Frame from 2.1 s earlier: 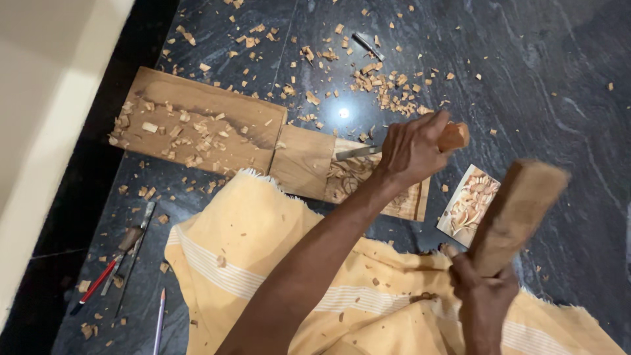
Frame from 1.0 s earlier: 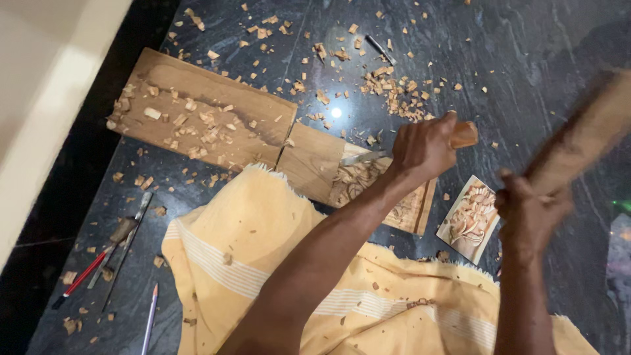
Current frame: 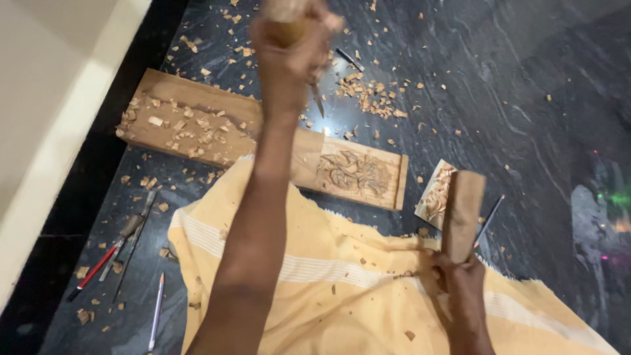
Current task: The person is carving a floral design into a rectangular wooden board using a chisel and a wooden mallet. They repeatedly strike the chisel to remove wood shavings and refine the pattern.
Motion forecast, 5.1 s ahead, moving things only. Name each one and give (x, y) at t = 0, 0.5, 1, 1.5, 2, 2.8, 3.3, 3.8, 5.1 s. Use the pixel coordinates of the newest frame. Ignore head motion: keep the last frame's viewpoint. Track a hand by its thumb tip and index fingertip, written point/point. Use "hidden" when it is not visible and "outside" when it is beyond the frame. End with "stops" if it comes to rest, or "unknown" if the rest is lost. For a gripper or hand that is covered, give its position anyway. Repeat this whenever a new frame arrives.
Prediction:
large chisel with orange wooden handle: (301, 54) (312, 93) (321, 101) (337, 109) (329, 110) (342, 120) (345, 125) (343, 124) (277, 97)
wooden block mallet: (460, 225) (423, 235) (424, 233) (422, 232) (422, 234) (528, 229) (577, 213) hidden (402, 303)
left hand: (331, 25)/(327, 27) (312, 71)/(301, 55) (330, 84)/(322, 67) (352, 94)/(339, 70) (343, 76)/(339, 71) (355, 100)/(355, 96) (363, 102)/(360, 102) (355, 104)/(352, 103) (252, 64)/(254, 63)
right hand: (430, 250)/(441, 248) (401, 255)/(405, 254) (404, 257)/(406, 254) (397, 256)/(404, 254) (398, 257)/(405, 254) (462, 254)/(478, 257) (484, 240)/(504, 242) (411, 33)/(416, 24) (407, 310)/(424, 300)

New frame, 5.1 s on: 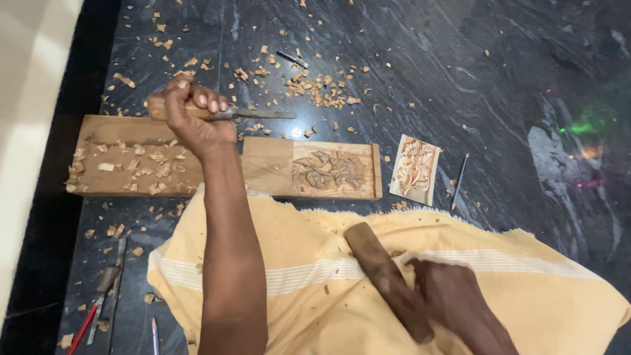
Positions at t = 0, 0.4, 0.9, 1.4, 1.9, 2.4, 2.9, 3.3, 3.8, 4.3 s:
large chisel with orange wooden handle: (217, 112) (215, 116) (222, 116) (216, 138) (229, 127) (233, 125) (312, 95) (276, 120) (344, 119) (376, 136)
wooden block mallet: (388, 281) (387, 280) (387, 280) (387, 280) (379, 273) (371, 267) (379, 278) (395, 275) (461, 242) (459, 240)
wooden board with floral carving: (311, 169) (307, 169) (301, 172) (307, 177) (307, 186) (301, 195) stops
left hand: (181, 86)/(183, 84) (175, 88)/(180, 86) (186, 88)/(190, 85) (169, 120)/(175, 114) (188, 103)/(194, 93) (222, 85)/(207, 76) (338, 57)/(328, 64) (291, 91)/(274, 86) (377, 109)/(367, 107) (416, 139)/(400, 129)
right hand: (397, 285)/(412, 271) (352, 211)/(364, 141) (346, 209)/(349, 149) (312, 218)/(318, 142) (304, 218)/(298, 161) (335, 225)/(346, 190) (380, 300)/(389, 275) (394, 291)/(391, 272) (446, 267)/(448, 263) (443, 266)/(446, 261)

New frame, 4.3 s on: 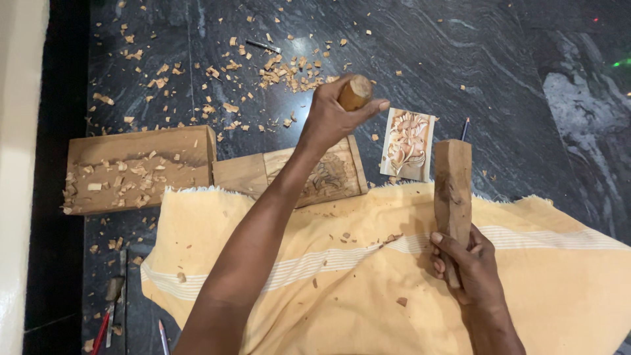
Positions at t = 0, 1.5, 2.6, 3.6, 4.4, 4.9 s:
large chisel with orange wooden handle: (345, 106) (337, 109) (344, 109) (275, 93) (304, 87) (318, 93)
wooden block mallet: (453, 207) (493, 149) (407, 82) (441, 181) (438, 178) (401, 104)
left hand: (387, 104)/(372, 95) (374, 107)/(358, 108) (373, 116)/(367, 99) (280, 41)/(279, 57) (322, 39)/(320, 57) (338, 69)/(330, 52)
right hand: (435, 237)/(441, 231) (452, 186)/(477, 167) (422, 132)/(434, 102) (412, 219)/(423, 214) (411, 217)/(422, 213) outside

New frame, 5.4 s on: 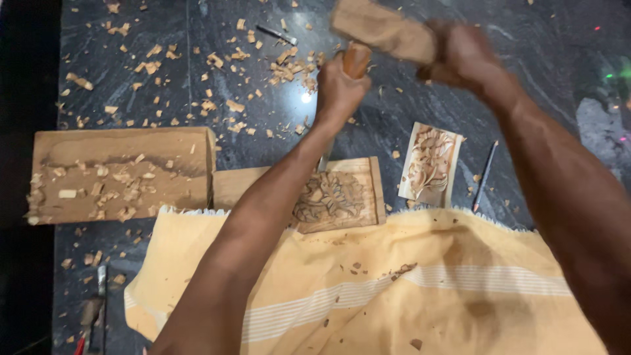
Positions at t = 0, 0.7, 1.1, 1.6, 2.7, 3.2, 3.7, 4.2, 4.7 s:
large chisel with orange wooden handle: (341, 99) (355, 100) (361, 103) (364, 104) (292, 154) (294, 156) (293, 154) (302, 155) (267, 146)
wooden block mallet: (399, 37) (466, 41) (419, 68) (432, 75) (502, 208) (625, 212) outside (331, 176) (470, 180)
left hand: (366, 75)/(359, 60) (378, 93)/(374, 74) (385, 103)/(382, 87) (388, 105)/(388, 80) (312, 137)/(309, 135) (315, 138)/(309, 136) (313, 134)/(308, 134) (323, 155)/(312, 153) (288, 127)/(276, 124)
right hand: (424, 62)/(436, 21) (429, 86)/(440, 64) (433, 88)/(436, 76) (424, 117)/(448, 81) (451, 242)/(471, 241) (496, 243)/(511, 249) (533, 266)/(586, 273) (396, 163)/(393, 155) (430, 224)/(466, 208)

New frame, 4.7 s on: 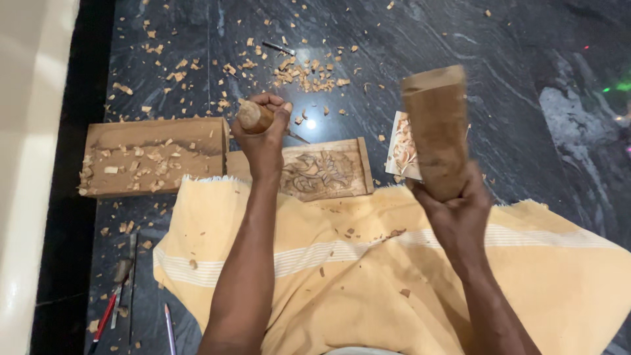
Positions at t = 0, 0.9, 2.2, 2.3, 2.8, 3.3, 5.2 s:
large chisel with orange wooden handle: (270, 122) (290, 136) (278, 77) (279, 78) (285, 114) (262, 104) (289, 133)
wooden block mallet: (440, 138) (502, 108) (409, 191) (410, 189) (401, 191) (396, 198) (395, 179)
small chisel with dark stubby handle: (119, 285) (119, 285) (119, 285) (119, 285) (119, 285) (119, 285) (133, 269)
left hand: (287, 107)/(277, 103) (314, 123)/(308, 120) (288, 37)/(284, 45) (279, 40)/(278, 43) (294, 83)/(287, 81) (242, 64)/(242, 68) (139, 281)/(132, 274)
right hand: (410, 180)/(438, 163) (424, 164)/(463, 150) (391, 219)/(397, 216) (390, 218)/(396, 215) (386, 215)/(389, 215) (383, 218)/(388, 218) (369, 217)/(373, 218)

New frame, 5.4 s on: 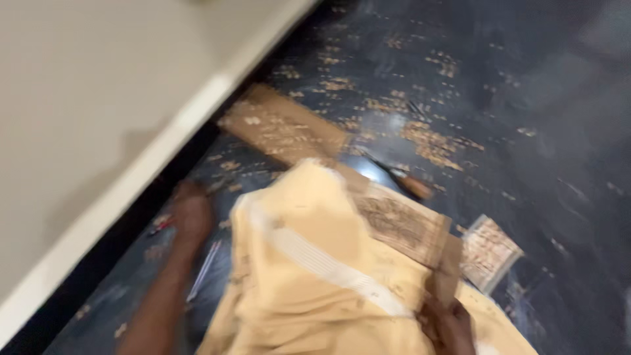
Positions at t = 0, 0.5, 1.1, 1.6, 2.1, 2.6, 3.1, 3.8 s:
wooden block mallet: (446, 281) (445, 275) (445, 276) (451, 277) (452, 277) (452, 280) (505, 286) (458, 225)
small chisel with dark stubby handle: (223, 193) (233, 187) (201, 165) (411, 183) (404, 189) (403, 201) (404, 202) (403, 209)
left hand: (212, 194)/(208, 193) (240, 205)/(237, 186) (213, 173)/(213, 162) (422, 187)/(414, 181) (411, 188)/(412, 183) (413, 202)/(415, 199) (415, 205)/(416, 203) (412, 211)/(417, 206)
right hand: (423, 294)/(424, 297) (423, 289)/(426, 293) (424, 291)/(427, 295) (428, 291)/(432, 295) (430, 293)/(434, 297) (432, 296)/(434, 300) (464, 300)/(481, 299) (467, 263)/(496, 252)

